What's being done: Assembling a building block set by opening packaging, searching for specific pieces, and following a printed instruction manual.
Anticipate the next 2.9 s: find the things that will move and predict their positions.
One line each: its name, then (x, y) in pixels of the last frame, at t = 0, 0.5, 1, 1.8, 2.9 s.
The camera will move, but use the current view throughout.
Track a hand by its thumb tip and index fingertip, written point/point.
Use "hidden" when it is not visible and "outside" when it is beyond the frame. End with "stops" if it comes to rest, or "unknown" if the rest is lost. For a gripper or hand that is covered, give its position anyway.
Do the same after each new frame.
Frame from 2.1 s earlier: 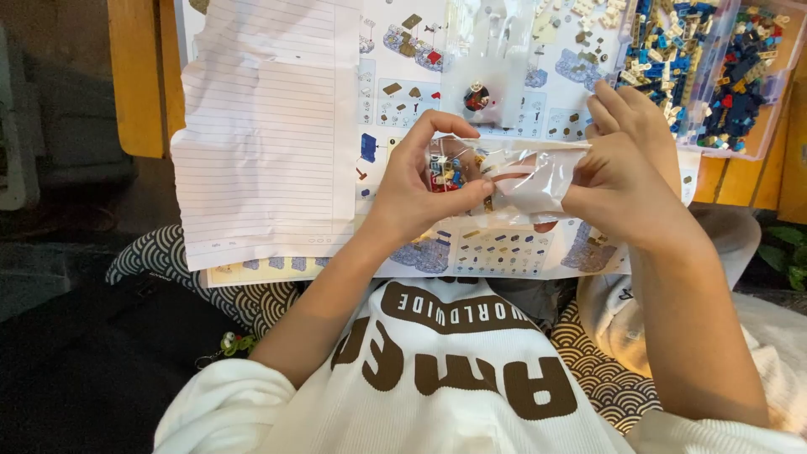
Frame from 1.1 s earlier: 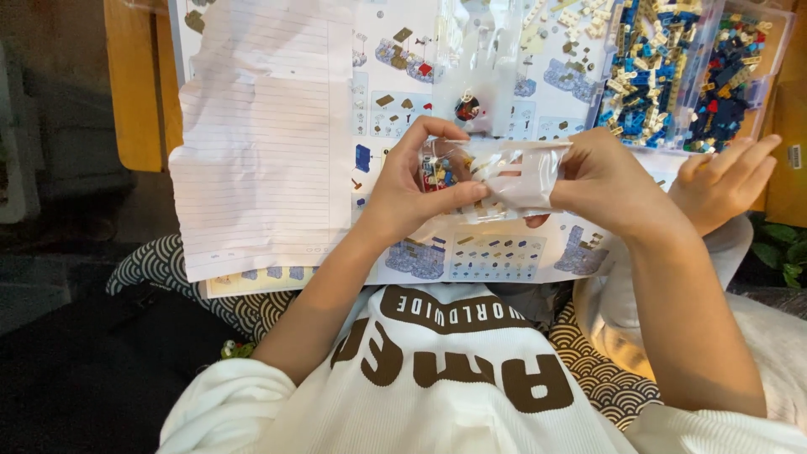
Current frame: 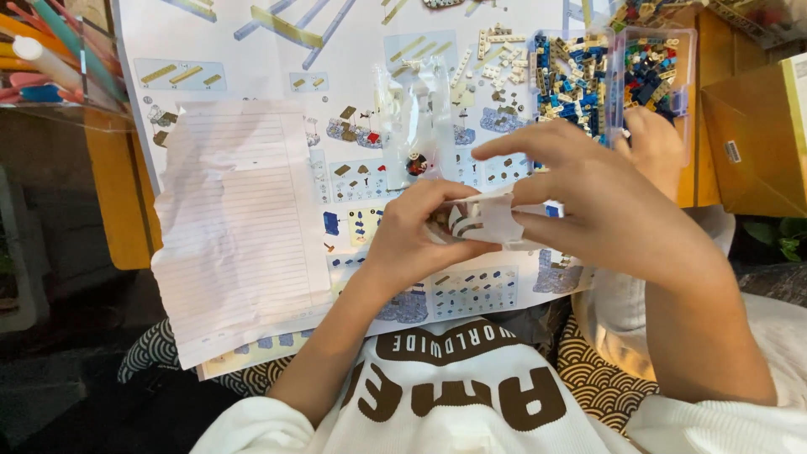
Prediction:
translucent bag of assorted bricks: (477, 219) (403, 198) (547, 99) (635, 9) outside
left hand: (494, 244)/(481, 204) (427, 219)/(398, 188) (552, 139)/(541, 107) (578, 178)/(582, 133) (549, 286)/(576, 248)
right hand: (511, 214)/(498, 229) (606, 107)/(604, 89) (582, 170)/(608, 103) (581, 88)/(586, 54) (795, 108)/(789, 71)

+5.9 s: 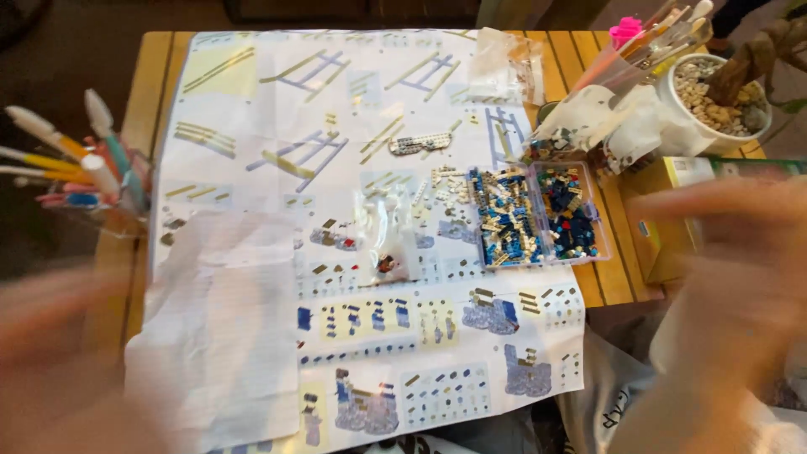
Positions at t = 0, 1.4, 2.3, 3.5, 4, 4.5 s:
clear bag with a few red and dark pieces: (385, 233) (385, 233) (357, 247) (684, 140) (640, 129) (626, 136)
right hand: (656, 208)/(663, 201) (509, 269)/(512, 261) (394, 265)/(401, 253) (680, 171)/(688, 180) (621, 157)/(624, 164) (620, 163)/(627, 166)

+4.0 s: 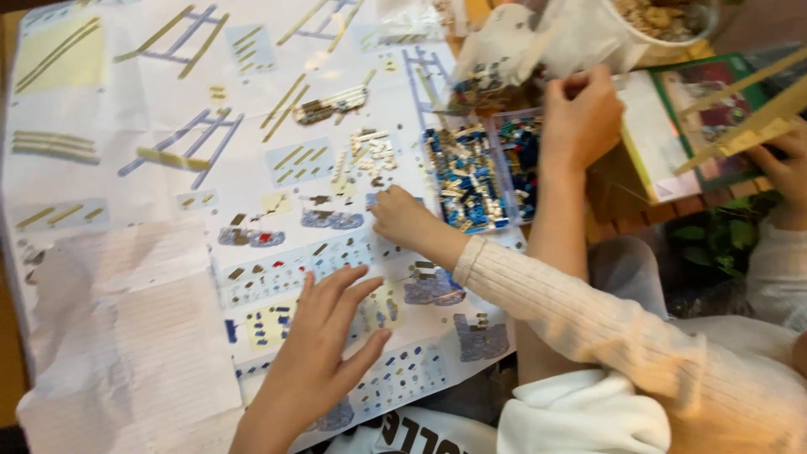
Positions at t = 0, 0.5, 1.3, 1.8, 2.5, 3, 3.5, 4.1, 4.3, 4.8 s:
clear bag with a few red and dark pieces: (577, 48) (554, 60) hidden hidden hidden hidden hidden hidden hidden hidden
left hand: (386, 331)/(383, 281) (442, 303)/(439, 245) (444, 280)/(445, 250) (429, 276)/(434, 245) (453, 281)/(466, 242) (562, 291)/(565, 254) (416, 292)/(409, 243) (389, 304)/(370, 249) (394, 304)/(372, 249) (359, 309)/(350, 269)
right hand: (562, 84)/(565, 91) (559, 93)/(565, 95) (422, 189)/(397, 180) (412, 189)/(402, 179) (442, 178)/(427, 160) (569, 196)/(536, 165) (561, 203)/(562, 203) (403, 217)/(396, 203) (400, 221)/(397, 208) (389, 210)/(393, 198)

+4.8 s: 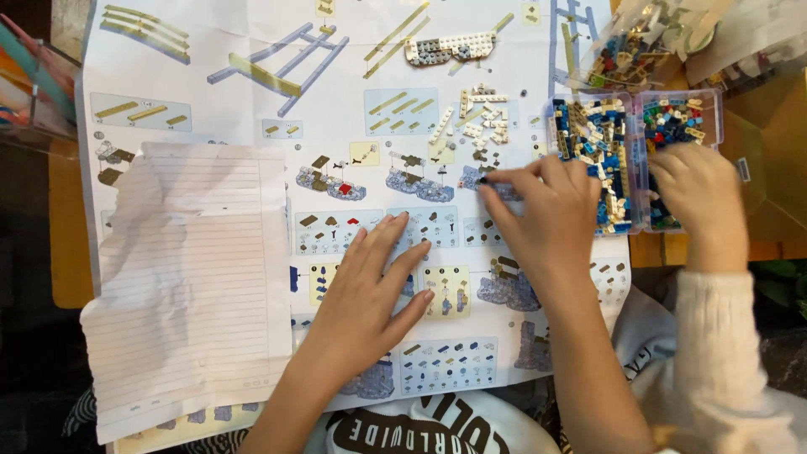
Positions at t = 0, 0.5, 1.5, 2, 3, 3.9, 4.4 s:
torn sheet of lined paper: (192, 284) (192, 284) (192, 284) (206, 284) (46, 300) (266, 84) (254, 76)
tiny dark round brick: (482, 180) (509, 146) hidden hidden hidden hidden hidden
left hand: (431, 291)/(429, 244) (471, 234)/(463, 182) (425, 234)/(418, 187) (183, 319)/(100, 276) outside (221, 141)/(189, 88) (328, 305)/(280, 249)
right hand: (484, 187)/(492, 175) (515, 147)/(510, 155) (475, 162)/(483, 160) (344, 286)/(342, 283) (376, 304)/(367, 292) (417, 250)/(405, 233) (333, 276)/(308, 242)

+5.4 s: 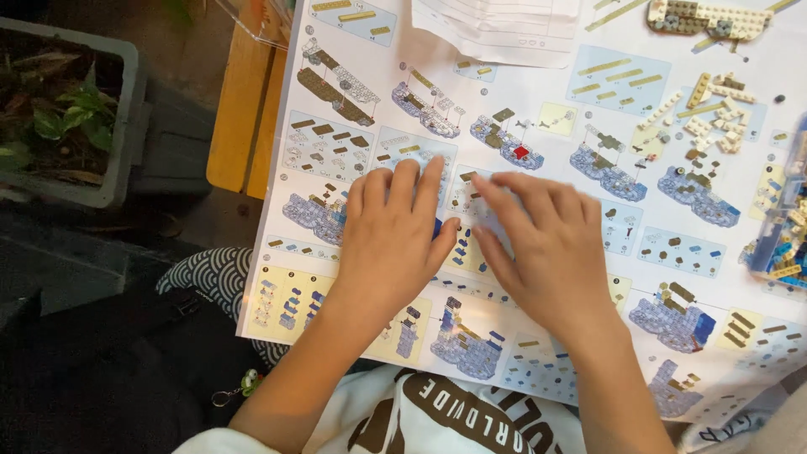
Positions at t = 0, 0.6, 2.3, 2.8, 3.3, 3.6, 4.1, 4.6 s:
white and brown brick assembly: (709, 19) (696, 25) (543, 234) (541, 226) (546, 227) (542, 221) (556, 214) (540, 207)
right hand: (477, 224)/(476, 184) (702, 43)/outside (558, 273)/(577, 235) (574, 258)/(582, 225) (728, 220)/(730, 240) (726, 216)/(730, 229) (574, 243)/(594, 207) (551, 221)/(555, 193)

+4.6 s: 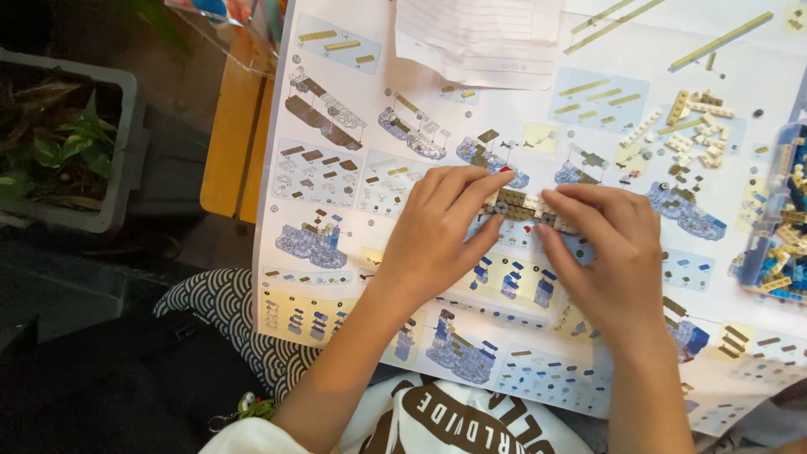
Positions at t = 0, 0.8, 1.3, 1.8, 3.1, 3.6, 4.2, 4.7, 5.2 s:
white and brown brick assembly: (532, 209) (531, 210) (532, 209) (534, 211) (552, 214) stops
left hand: (497, 213)/(509, 174) (491, 211)/(509, 178) (494, 212)/(510, 180) (501, 216)/(514, 179) (509, 216)/(522, 183) stops
right hand: (543, 223)/(546, 195) (546, 221)/(550, 194) (549, 222)/(551, 193) (567, 225)/(577, 192) (745, 182)/(757, 164) (732, 180)/(735, 176) (740, 193)/(749, 185) (737, 182)/(745, 186) (719, 179)/(735, 159)

